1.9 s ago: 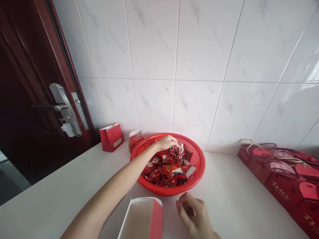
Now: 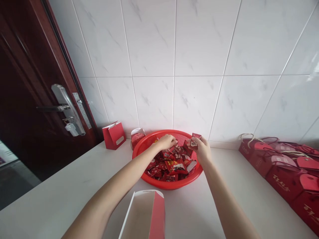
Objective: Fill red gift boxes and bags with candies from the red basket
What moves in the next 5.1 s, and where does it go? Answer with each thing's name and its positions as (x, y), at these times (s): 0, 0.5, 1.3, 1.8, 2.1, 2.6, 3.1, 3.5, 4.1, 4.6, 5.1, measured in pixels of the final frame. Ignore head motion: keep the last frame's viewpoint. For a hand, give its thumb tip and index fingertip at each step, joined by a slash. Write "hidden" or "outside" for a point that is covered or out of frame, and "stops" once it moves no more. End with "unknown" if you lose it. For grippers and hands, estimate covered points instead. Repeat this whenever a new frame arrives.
left hand: (177, 145)/(173, 151) (182, 150)/(178, 149) (188, 141)/(188, 139) (179, 161)/(185, 157) (176, 160)/(179, 152) (170, 161)/(177, 149) (182, 142)/(174, 145) (176, 152)/(177, 150) (177, 160)/(175, 158) (182, 143)/(173, 144) (181, 141)/(174, 143)
right hand: (191, 137)/(193, 138) (191, 137)/(194, 138) (188, 138)/(191, 139) (197, 136)/(199, 137) (198, 136)/(200, 137) (198, 136)/(199, 136) (197, 136)/(198, 136) (196, 136)/(197, 136) (195, 137)/(197, 137) (195, 138)/(196, 137) (193, 138)/(193, 136)

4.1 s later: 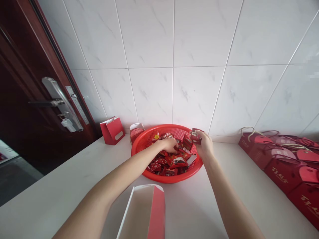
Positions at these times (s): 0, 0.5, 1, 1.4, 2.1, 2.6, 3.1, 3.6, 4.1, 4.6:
handful of red wrapped candies: (196, 136) (196, 136) (193, 137) (191, 138) (188, 137) (185, 142) (187, 141) (191, 140) stops
left hand: (176, 154)/(174, 153) (181, 138)/(172, 139) (180, 136)/(173, 138) (182, 132)/(175, 136) (180, 134)/(171, 137) (166, 141)/(158, 148) (182, 138)/(174, 143) (185, 127)/(183, 133) (171, 158)/(177, 153) (159, 140)/(167, 136)
right hand: (195, 131)/(196, 132) (194, 132)/(195, 131) (193, 132)/(193, 130) (189, 132)/(191, 132) (185, 132)/(186, 133) (176, 138)/(181, 140) (180, 134)/(182, 139) (183, 133)/(185, 134) (190, 131)/(193, 133) (189, 131)/(192, 133)

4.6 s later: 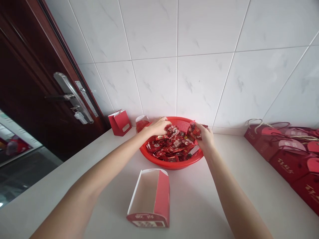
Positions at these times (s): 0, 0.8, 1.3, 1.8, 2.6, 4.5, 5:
red gift box with white interior: (150, 198) (150, 198) (150, 198) (150, 198) (150, 198) (153, 204) (171, 202)
handful of red wrapped candies: (195, 131) (195, 132) (195, 132) (194, 131) (194, 131) (186, 158) (176, 184)
left hand: (164, 132)/(171, 128) (164, 133)/(168, 133) (174, 145)/(174, 141) (172, 147)/(175, 140) (175, 145)/(172, 140) (149, 171)/(146, 175) (152, 193)/(152, 182)
right hand: (193, 122)/(195, 124) (193, 123)/(195, 124) (193, 124)/(194, 124) (194, 124)/(194, 123) (193, 123)/(193, 122) (169, 153)/(186, 155) (169, 179)/(175, 181)

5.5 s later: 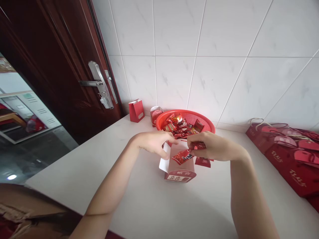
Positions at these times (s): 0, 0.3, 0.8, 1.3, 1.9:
handful of red wrapped candies: (195, 153) (198, 155) (196, 137) (183, 141) (184, 160)
left hand: (168, 159)/(178, 146) (167, 158)/(178, 147) (170, 160)/(178, 151) (170, 159)/(172, 149) (171, 160)/(177, 155)
right hand: (193, 151)/(196, 152) (198, 154)/(200, 154) (185, 134)/(188, 138) (172, 145)/(182, 144) (182, 152)/(183, 161)

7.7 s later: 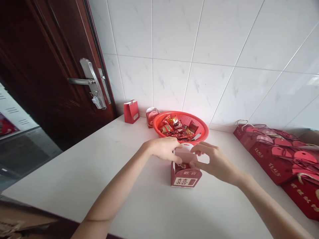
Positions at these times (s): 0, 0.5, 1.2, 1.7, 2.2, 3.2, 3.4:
red gift box with white interior: (185, 169) (184, 171) (185, 169) (185, 169) (185, 171) (191, 168) (192, 169)
right hand: (192, 159)/(192, 157) (190, 168)/(189, 171) (190, 164)/(191, 171) (191, 163)/(191, 169) (190, 161)/(190, 161) (187, 171)/(188, 157) (191, 171)/(189, 156)

